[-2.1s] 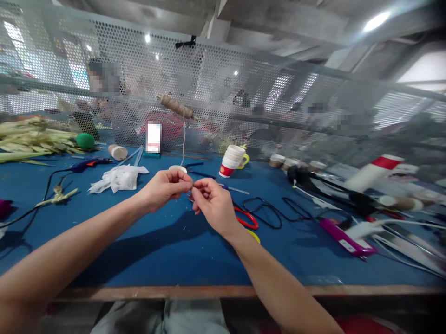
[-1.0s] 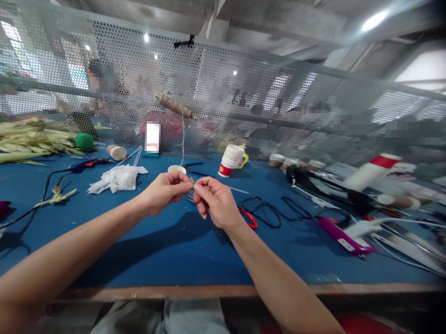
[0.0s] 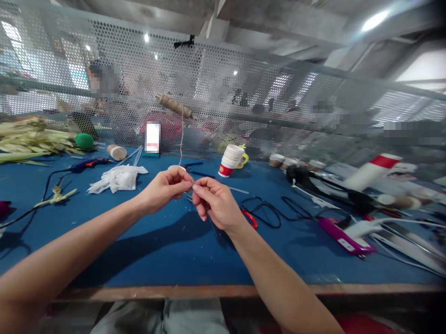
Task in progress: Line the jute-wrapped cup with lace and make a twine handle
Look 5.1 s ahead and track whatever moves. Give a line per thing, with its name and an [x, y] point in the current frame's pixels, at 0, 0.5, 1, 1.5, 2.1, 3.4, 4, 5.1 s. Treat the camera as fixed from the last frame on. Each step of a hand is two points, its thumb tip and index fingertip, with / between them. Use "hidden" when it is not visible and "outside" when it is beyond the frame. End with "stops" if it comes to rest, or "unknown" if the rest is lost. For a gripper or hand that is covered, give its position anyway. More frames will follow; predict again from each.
thin twine-wrapped metal wire: [194, 187] [195, 189] [194, 186] [193, 186] [193, 187] [192, 206] [177, 216] [175, 215]
left hand: [195, 183]/[189, 184] [194, 183]/[189, 184] [194, 183]/[189, 184] [194, 180]/[188, 183] [194, 183]/[189, 185] [193, 183]/[186, 184] [190, 200]/[183, 201] [195, 202]/[186, 205]
right hand: [193, 185]/[195, 189] [192, 185]/[194, 190] [193, 186]/[196, 189] [193, 185]/[193, 189] [193, 187]/[195, 191] [188, 190]/[190, 193] [187, 190]/[195, 202] [191, 196]/[194, 204]

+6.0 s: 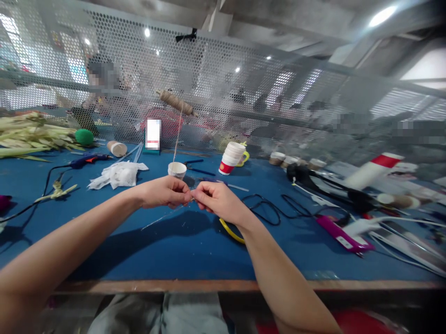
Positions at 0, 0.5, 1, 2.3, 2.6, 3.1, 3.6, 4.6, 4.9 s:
thin twine-wrapped metal wire: [174, 210] [173, 211] [175, 209] [176, 210] [175, 210] [176, 209] [178, 214] [179, 212] [191, 195]

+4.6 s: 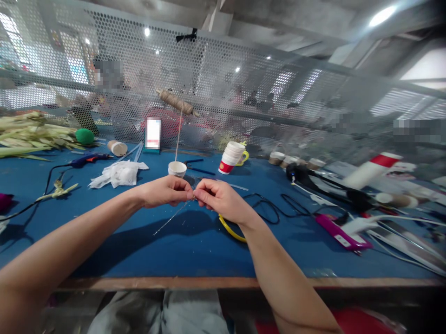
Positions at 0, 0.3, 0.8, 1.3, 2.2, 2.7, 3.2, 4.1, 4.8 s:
thin twine-wrapped metal wire: [179, 211] [191, 194] [178, 206] [178, 205] [180, 214] [188, 198] [191, 199] stops
left hand: [197, 195]/[187, 201] [196, 191]/[187, 197] [196, 197]/[189, 200] [196, 193]/[189, 198] [199, 198]/[189, 202] [193, 178]/[187, 184] [192, 177]/[188, 182] [191, 181]/[185, 183] [189, 183]/[183, 184]
right hand: [193, 190]/[198, 199] [192, 186]/[198, 195] [191, 192]/[196, 198] [193, 185]/[200, 196] [192, 190]/[198, 200] [186, 185]/[189, 187] [189, 182]/[190, 186] [186, 185]/[189, 188] [184, 187]/[186, 190]

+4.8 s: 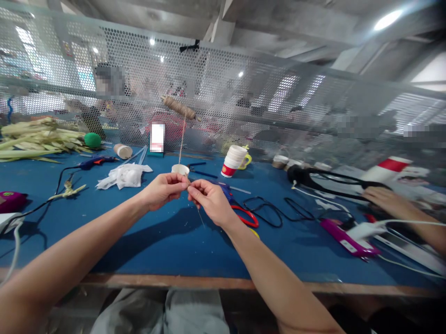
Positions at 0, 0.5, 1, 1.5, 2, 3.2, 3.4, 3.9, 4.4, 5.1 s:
thin twine-wrapped metal wire: [194, 199] [191, 187] [191, 202] [191, 198] [193, 197] [213, 275] [219, 297] [196, 223] [191, 199] [191, 174]
jute twine strand: [180, 155] [179, 155] [180, 155] [179, 155] [181, 156] [194, 190] [196, 196] [171, 186] [171, 216] [172, 193]
left hand: [192, 184]/[186, 186] [191, 184]/[186, 184] [191, 185]/[186, 187] [192, 184]/[186, 184] [193, 184]/[186, 183] [220, 273]/[215, 265] [223, 294]/[220, 286] [200, 203]/[193, 203] [191, 183]/[185, 186] [193, 162]/[188, 163]
right hand: [187, 188]/[189, 191] [189, 188]/[188, 191] [187, 190]/[188, 192] [188, 187]/[188, 190] [189, 185]/[189, 188] [190, 176]/[191, 170] [194, 177]/[189, 172] [181, 246]/[171, 256] [186, 189]/[191, 191] [200, 175]/[196, 186]

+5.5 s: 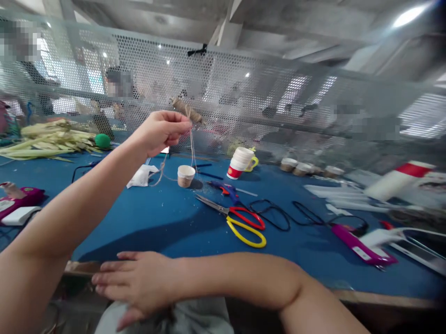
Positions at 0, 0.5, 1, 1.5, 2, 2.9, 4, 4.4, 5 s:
thin twine-wrapped metal wire: [192, 144] [219, 163] [196, 178] [196, 193] [204, 203] [199, 199] [199, 198] [201, 203] [196, 187]
jute twine strand: [162, 169] [187, 188] [179, 197] [178, 209] [179, 208] [180, 207] [182, 206] [183, 206] [179, 207]
left hand: [191, 126]/[186, 127] [221, 151]/[213, 152] [194, 163]/[184, 166] [196, 181]/[188, 184] stops
right hand: [114, 319]/[102, 291] [96, 258]/[92, 241] [182, 233]/[186, 237] [191, 185]/[194, 188] [195, 187]/[198, 191] [194, 189]/[196, 191] [196, 186]/[197, 190] [197, 188]/[197, 192] [195, 188]/[194, 192]

